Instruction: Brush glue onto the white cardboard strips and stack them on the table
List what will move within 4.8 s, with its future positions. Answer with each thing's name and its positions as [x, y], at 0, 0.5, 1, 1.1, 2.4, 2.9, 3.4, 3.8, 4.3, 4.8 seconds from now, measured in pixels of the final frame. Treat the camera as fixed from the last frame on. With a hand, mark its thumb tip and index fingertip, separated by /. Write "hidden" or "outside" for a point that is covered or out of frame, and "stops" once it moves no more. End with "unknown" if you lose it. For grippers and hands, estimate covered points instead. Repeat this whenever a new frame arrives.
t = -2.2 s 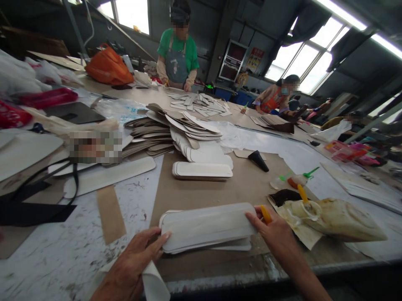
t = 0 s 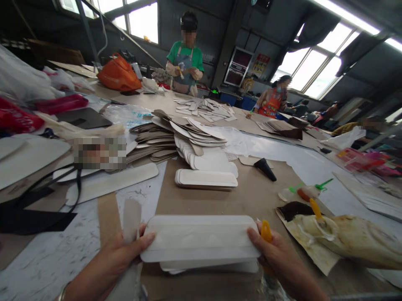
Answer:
yellow-handled glue brush: [266, 235] [263, 211] [271, 216] [263, 221] [283, 248] [233, 267] [228, 268] [228, 258] [247, 259] [199, 237]
white cardboard strip: [200, 238] [206, 213] [204, 209] stops
thin translucent strip: [131, 230] [150, 196] [160, 194] [159, 204] [159, 237] [180, 248] [201, 262] [205, 258] [232, 242] [208, 268]
thin translucent strip: hidden hidden hidden hidden hidden hidden hidden hidden [208, 277] outside
left hand: [159, 231]/[163, 230] [174, 205]/[170, 216] [170, 203]/[163, 220] [168, 211]/[159, 231] [168, 246]/[165, 231] [187, 269]/[189, 276] [219, 289]/outside [208, 270]/[207, 285] [210, 295]/[209, 284] [150, 296]/[168, 281]
right hand: [248, 228]/[246, 239] [246, 206]/[251, 220] [269, 202]/[255, 209] [270, 207]/[250, 214] [271, 237]/[273, 244] [216, 267]/[210, 264] [202, 271]/[210, 280] [206, 253]/[209, 268] [222, 252]/[222, 254] [192, 261]/[206, 258]

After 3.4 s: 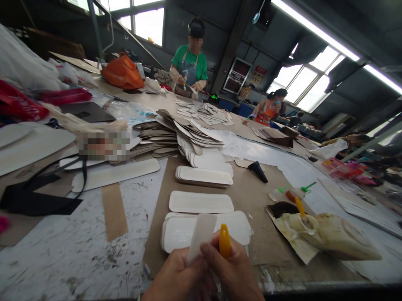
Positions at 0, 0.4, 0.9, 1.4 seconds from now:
yellow-handled glue brush: [224, 242] [224, 238] [240, 237] [199, 223]
thin translucent strip: [202, 239] [205, 237] [227, 226] [206, 248]
thin translucent strip: hidden hidden [206, 256] [158, 293]
left hand: [217, 256]/[215, 280] [208, 243]/[206, 259] [207, 268]/[206, 263] [157, 266]/[172, 257]
right hand: [203, 243]/[208, 254] [206, 232]/[207, 247] [220, 231]/[219, 236] [192, 242]/[204, 240]

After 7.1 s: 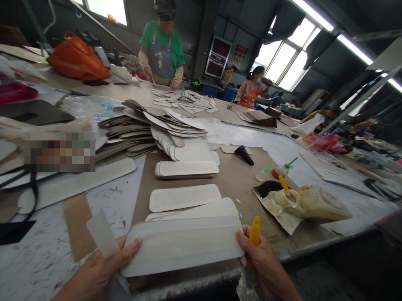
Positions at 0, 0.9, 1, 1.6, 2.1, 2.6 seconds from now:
yellow-handled glue brush: [254, 237] [247, 219] [246, 217] [227, 181] [236, 202] [243, 216]
white cardboard strip: [183, 245] [180, 235] [182, 225] [189, 190] [188, 194] [188, 194]
white cardboard strip: [201, 212] [201, 212] [201, 212] [201, 212] [192, 221] [188, 228]
thin translucent strip: [183, 246] [180, 237] [182, 226] [189, 191] stops
thin translucent strip: [105, 238] [102, 233] [104, 220] [149, 179] [147, 220] [131, 225]
left hand: [144, 235]/[148, 227] [137, 229]/[152, 222] [139, 217]/[152, 214] [160, 186]/[158, 195] [148, 224]/[145, 227] [144, 230]/[142, 238]

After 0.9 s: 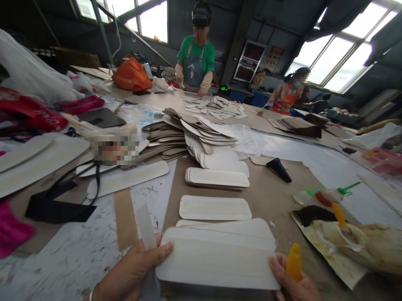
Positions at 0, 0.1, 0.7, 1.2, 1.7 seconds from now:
yellow-handled glue brush: [293, 256] [292, 253] [262, 200] [272, 227] [295, 255]
white cardboard strip: [217, 258] [217, 245] [220, 204] [219, 207] [219, 207]
white cardboard strip: [232, 227] [232, 227] [232, 227] [225, 241] [220, 247]
thin translucent strip: [217, 259] [217, 246] [220, 205] stops
thin translucent strip: [147, 235] [149, 223] [183, 186] [180, 227] [166, 230]
left hand: [177, 240]/[187, 232] [179, 228]/[187, 224] [192, 194]/[190, 203] [181, 232]/[177, 234] [178, 239]/[174, 245]

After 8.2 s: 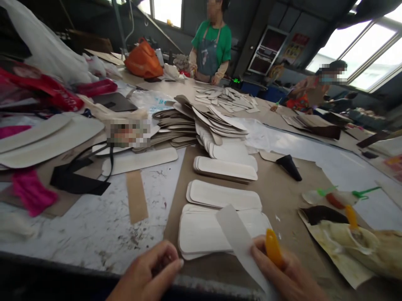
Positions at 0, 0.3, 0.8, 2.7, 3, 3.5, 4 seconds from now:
yellow-handled glue brush: [274, 250] [230, 228] [219, 218] [284, 235] [293, 236] [302, 243] [306, 233]
white cardboard strip: [225, 232] [225, 232] [225, 232] [220, 235] [220, 234] [224, 231] [221, 224]
thin translucent strip: [244, 247] [224, 249] [224, 238] [217, 236] [218, 234] [224, 231] [220, 225]
left hand: [178, 252]/[174, 263] [181, 232]/[179, 229] [187, 229]/[181, 229] [192, 232]/[180, 230] [185, 229]/[176, 224] [175, 218]/[175, 207] [181, 202]/[188, 202]
right hand: [243, 248]/[248, 264] [218, 237]/[229, 246] [215, 227]/[221, 232] [279, 230]/[271, 231] [273, 231]/[277, 243] [271, 234]/[276, 248] [277, 226]/[272, 238]

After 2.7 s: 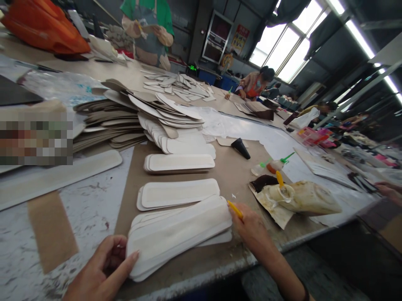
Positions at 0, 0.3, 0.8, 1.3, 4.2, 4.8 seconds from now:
yellow-handled glue brush: [237, 211] [241, 211] [246, 216] [247, 208] [333, 207] [191, 238]
white cardboard strip: [180, 234] [178, 234] [181, 230] [174, 226] [177, 191] [177, 191]
thin translucent strip: [180, 234] [179, 233] [183, 228] [176, 226] [177, 191] [177, 191]
left hand: [141, 248]/[129, 249] [130, 249]/[122, 245] [108, 245]/[117, 225] [107, 225]/[126, 217] [140, 236]/[140, 242] [133, 246]/[130, 258]
right hand: [232, 208]/[227, 211] [226, 213]/[230, 222] [223, 218]/[229, 227] [225, 210]/[224, 221] [314, 198]/[319, 212] [176, 234]/[184, 232]

